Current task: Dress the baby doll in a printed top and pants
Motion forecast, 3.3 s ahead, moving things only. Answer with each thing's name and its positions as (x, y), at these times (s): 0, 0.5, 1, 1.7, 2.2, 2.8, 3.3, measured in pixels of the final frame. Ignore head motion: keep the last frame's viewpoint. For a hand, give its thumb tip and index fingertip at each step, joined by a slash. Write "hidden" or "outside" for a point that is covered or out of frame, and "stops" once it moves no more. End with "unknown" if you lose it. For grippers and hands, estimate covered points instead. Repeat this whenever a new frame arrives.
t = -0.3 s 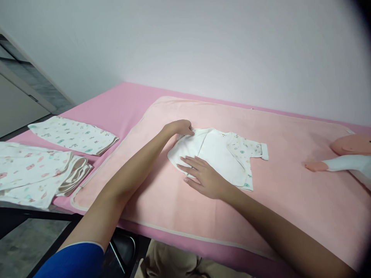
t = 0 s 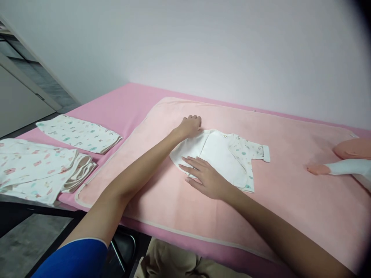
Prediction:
white printed baby top: (220, 158) (221, 161) (223, 162) (225, 159) (231, 164) stops
left hand: (201, 130)/(199, 128) (218, 134)/(217, 130) (235, 147)/(228, 146) (227, 146)/(223, 144) (243, 136)/(236, 140) (244, 141)/(246, 142) (238, 139)/(242, 137)
right hand: (187, 179)/(179, 167) (240, 176)/(249, 184) (233, 179)/(242, 184) (234, 183)/(234, 189) (267, 177)/(271, 182) (279, 179)/(297, 192) (276, 181)/(277, 182)

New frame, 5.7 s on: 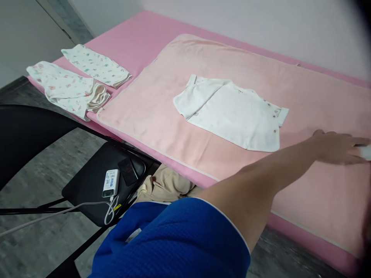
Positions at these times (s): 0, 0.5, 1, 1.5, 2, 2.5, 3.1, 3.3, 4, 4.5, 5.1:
white printed baby top: (233, 114) (233, 114) (233, 114) (233, 114) (233, 114) (233, 114) (207, 109) (205, 106) (200, 102) (200, 102) (195, 95)
baby doll: (366, 153) (367, 171) (270, 102) (239, 110) (232, 107) (232, 104) (234, 104) (230, 102) (234, 104) (235, 105) (220, 96)
left hand: outside/(370, 155) (310, 113)/(303, 106) (218, 75)/(213, 68) (203, 86)/(204, 83) (203, 92)/(207, 83) (220, 63)/(219, 63) (213, 95)/(205, 92) (212, 83)/(203, 84) (211, 73)/(203, 74) (211, 73)/(208, 76) (221, 68)/(212, 72)

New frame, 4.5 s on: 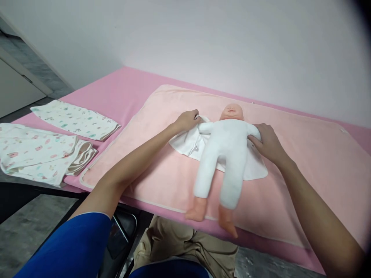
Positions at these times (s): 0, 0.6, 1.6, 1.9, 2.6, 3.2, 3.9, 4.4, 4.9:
white printed baby top: (194, 143) (190, 138) (232, 154) (238, 153) (238, 146) (217, 134) (216, 140) (220, 135) (223, 133)
baby doll: (227, 145) (214, 140) (212, 145) (214, 147) (219, 151) (214, 155) (214, 155) (218, 145) (222, 141)
left hand: (198, 117)/(196, 120) (207, 116)/(200, 118) (246, 129)/(237, 130) unknown
right hand: (246, 135)/(247, 132) (235, 135)/(241, 131) (241, 143)/(245, 144) (258, 137)/(260, 143) (247, 142)/(251, 146) (235, 147)/(238, 152) (239, 180)/(237, 175) (255, 136)/(253, 133) (253, 147)/(253, 139)

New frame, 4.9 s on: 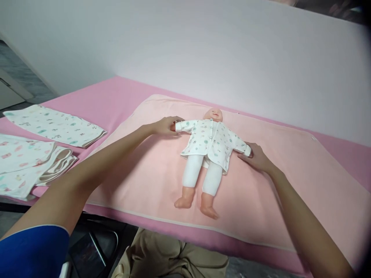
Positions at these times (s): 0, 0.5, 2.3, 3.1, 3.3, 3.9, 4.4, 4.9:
left hand: (180, 133)/(184, 123) (178, 124)/(180, 126) (210, 121)/(203, 125) (187, 158)/(186, 154) (189, 153)/(184, 154) (206, 157)/(204, 151) (165, 135)/(160, 134) (201, 124)/(200, 124)
right hand: (239, 154)/(239, 146) (246, 149)/(241, 145) (231, 130)/(226, 134) (221, 173)/(227, 174) (227, 167)/(235, 173) (212, 161)/(217, 161) (253, 166)/(256, 166) (227, 137)/(227, 130)

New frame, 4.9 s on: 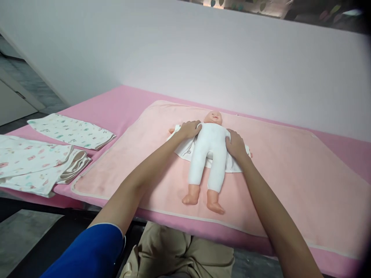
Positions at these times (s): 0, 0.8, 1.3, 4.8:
white printed baby top: (210, 147) (192, 140) stops
green-printed baby pants: (72, 130) (72, 130) hidden (230, 128)
left hand: (202, 125)/(201, 126) (136, 132)/(126, 122) unknown

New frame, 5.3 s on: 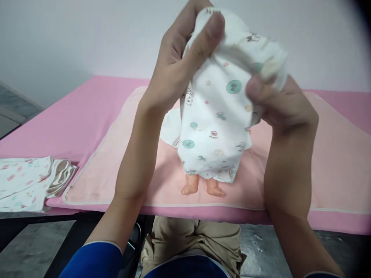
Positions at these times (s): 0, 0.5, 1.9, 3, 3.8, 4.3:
green-printed baby pants: (219, 104) (227, 105) (236, 86) (201, 187) (199, 181) (206, 172)
left hand: (231, 2)/(224, 45) (220, 73)/(216, 75) (223, 69)/(220, 79) (189, 193)/(188, 185) (182, 177)/(187, 168) (198, 172)/(194, 156)

